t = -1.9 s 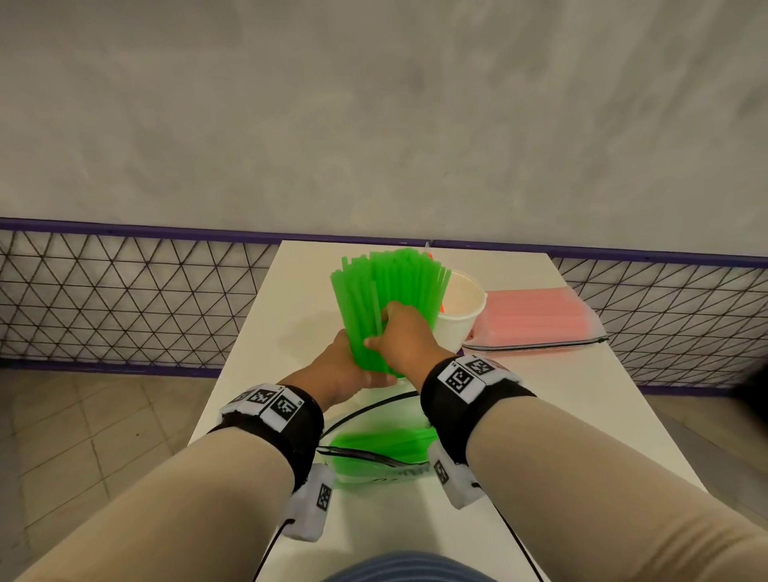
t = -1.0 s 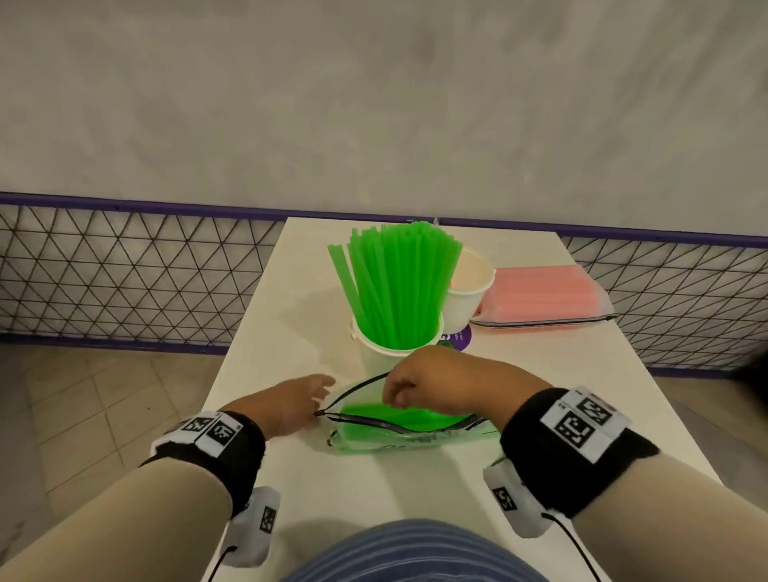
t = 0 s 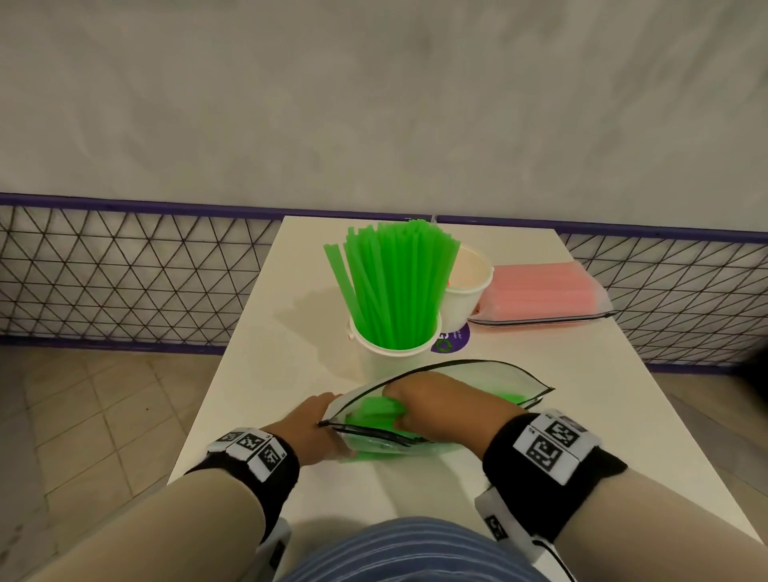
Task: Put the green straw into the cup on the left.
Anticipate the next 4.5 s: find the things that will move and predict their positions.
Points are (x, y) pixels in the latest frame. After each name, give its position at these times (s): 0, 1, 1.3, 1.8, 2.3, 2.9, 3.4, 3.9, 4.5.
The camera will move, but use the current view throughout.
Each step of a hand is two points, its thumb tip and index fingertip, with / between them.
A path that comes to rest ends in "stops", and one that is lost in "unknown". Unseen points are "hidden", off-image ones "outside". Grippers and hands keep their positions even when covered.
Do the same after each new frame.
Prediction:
clear zip bag with black trim: (432, 406) (414, 419) (414, 419) (414, 419) (434, 398) (439, 410) (444, 412) (423, 428) (411, 422)
handful of green straws: hidden hidden hidden hidden hidden (436, 423) (395, 414) (410, 380) (474, 213)
left hand: (360, 455)/(356, 425) (396, 351)/(389, 308) (397, 348)/(376, 306) (343, 351)/(332, 334) (365, 477)/(356, 416) (368, 460)/(360, 420) (342, 436)/(343, 438) (348, 440)/(338, 429) (355, 347)/(336, 304)
right hand: (396, 421)/(389, 407) (416, 282)/(412, 269) (422, 288)/(445, 271) (428, 299)/(431, 287) (391, 433)/(387, 395) (410, 434)/(396, 420) (409, 426)/(404, 413) (408, 418)/(403, 409) (455, 176)/(463, 170)

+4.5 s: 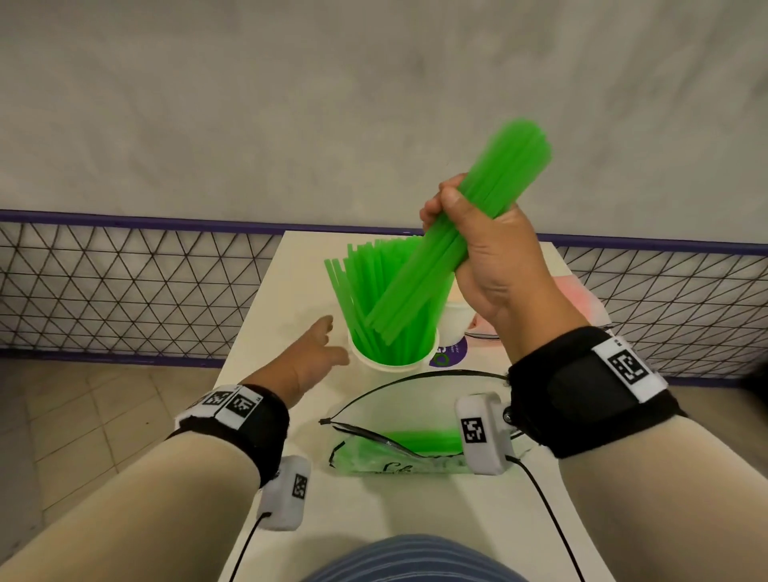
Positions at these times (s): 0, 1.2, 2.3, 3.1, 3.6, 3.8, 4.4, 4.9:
clear zip bag with black trim: (406, 434) (406, 434) (443, 432) (397, 428) (397, 428) (397, 428) (397, 428) (439, 419)
handful of green straws: hidden hidden (400, 438) (477, 237) (405, 302) (401, 305) hidden hidden
handful of green straws: hidden hidden hidden (398, 442) (398, 442) (398, 442) (398, 442) (419, 443)
left hand: (350, 361)/(332, 318) (364, 384)/(337, 329) (342, 444)/(362, 433) (322, 368)/(316, 338) (394, 371)/(384, 326) (395, 368)/(382, 322) (371, 349)/(345, 314) (327, 465)/(334, 429)
right hand: (441, 195)/(448, 190) (394, 325)/(402, 304) (402, 439)/(400, 430) (455, 215)/(453, 202) (390, 301)/(392, 291) (386, 324)/(398, 315) (414, 309)/(427, 290) (404, 431)/(384, 422)

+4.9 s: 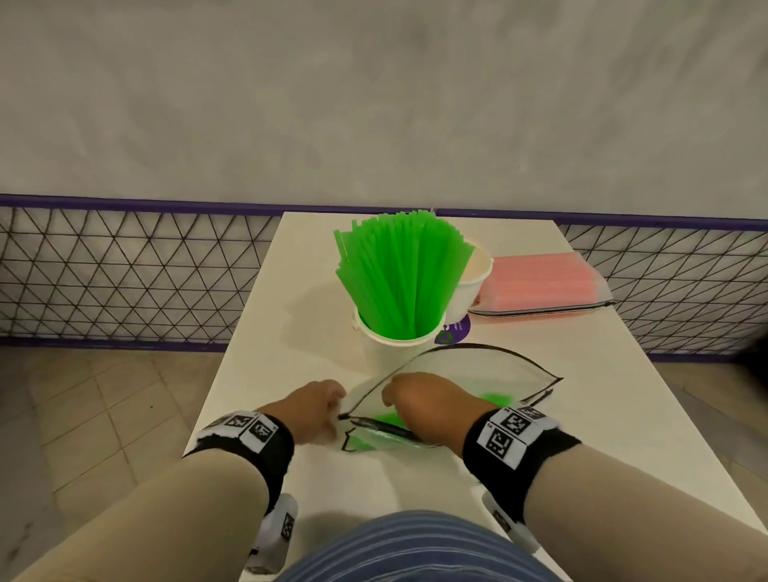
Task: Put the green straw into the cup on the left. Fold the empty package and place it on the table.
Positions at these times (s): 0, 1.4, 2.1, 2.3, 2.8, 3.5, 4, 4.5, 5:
clear zip bag with black trim: (446, 394) (428, 433) (428, 433) (428, 433) (428, 433) (428, 433) (428, 433) (428, 433) (446, 451)
handful of green straws: (426, 418) (493, 227) (400, 296) hidden hidden hidden hidden hidden hidden
left hand: (336, 441)/(341, 407) (311, 385)/(320, 336) (400, 350)/(388, 305) (391, 344)/(379, 293) (407, 319)/(378, 250) (390, 313)/(374, 275) (391, 323)/(374, 281) (373, 314)/(328, 297) (404, 406)/(400, 402)
right hand: (411, 406)/(392, 399) (478, 184)/(483, 169) (397, 312)/(410, 281) (414, 315)/(476, 263) (387, 292)/(427, 238) (397, 291)/(413, 251) (399, 311)/(413, 266) (423, 329)/(452, 299) (430, 439)/(426, 409)

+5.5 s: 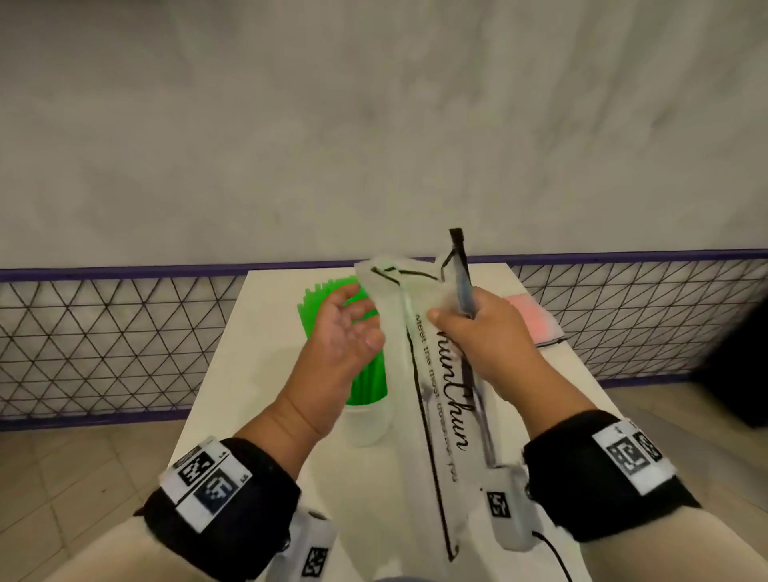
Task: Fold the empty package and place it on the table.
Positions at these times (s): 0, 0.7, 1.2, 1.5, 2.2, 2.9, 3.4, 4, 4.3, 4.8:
clear zip bag with black trim: (432, 390) (399, 353) (410, 325) (401, 304) (391, 318) hidden hidden hidden hidden hidden
left hand: (388, 335)/(368, 289) (376, 310)/(386, 288) (389, 326)/(389, 277) (370, 295)/(365, 282) (346, 299)/(369, 303) unknown
right hand: (428, 306)/(434, 309) (434, 309)/(425, 293) (443, 237)/(430, 243) (436, 300)/(427, 268) (438, 304)/(439, 305) unknown

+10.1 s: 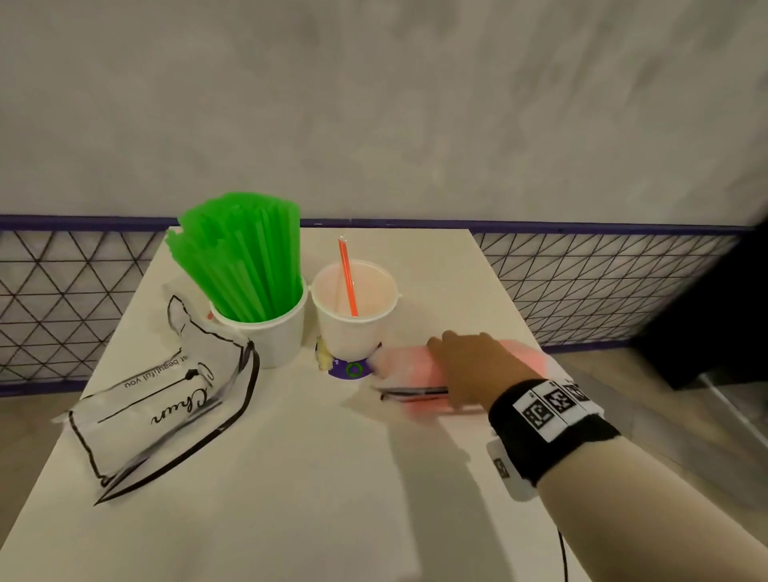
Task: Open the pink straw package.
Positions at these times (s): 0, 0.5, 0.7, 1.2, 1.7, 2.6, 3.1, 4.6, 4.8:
pink straw package: hidden hidden (371, 447) (414, 451) (365, 448) (346, 457) (368, 449) (373, 452) (373, 453)

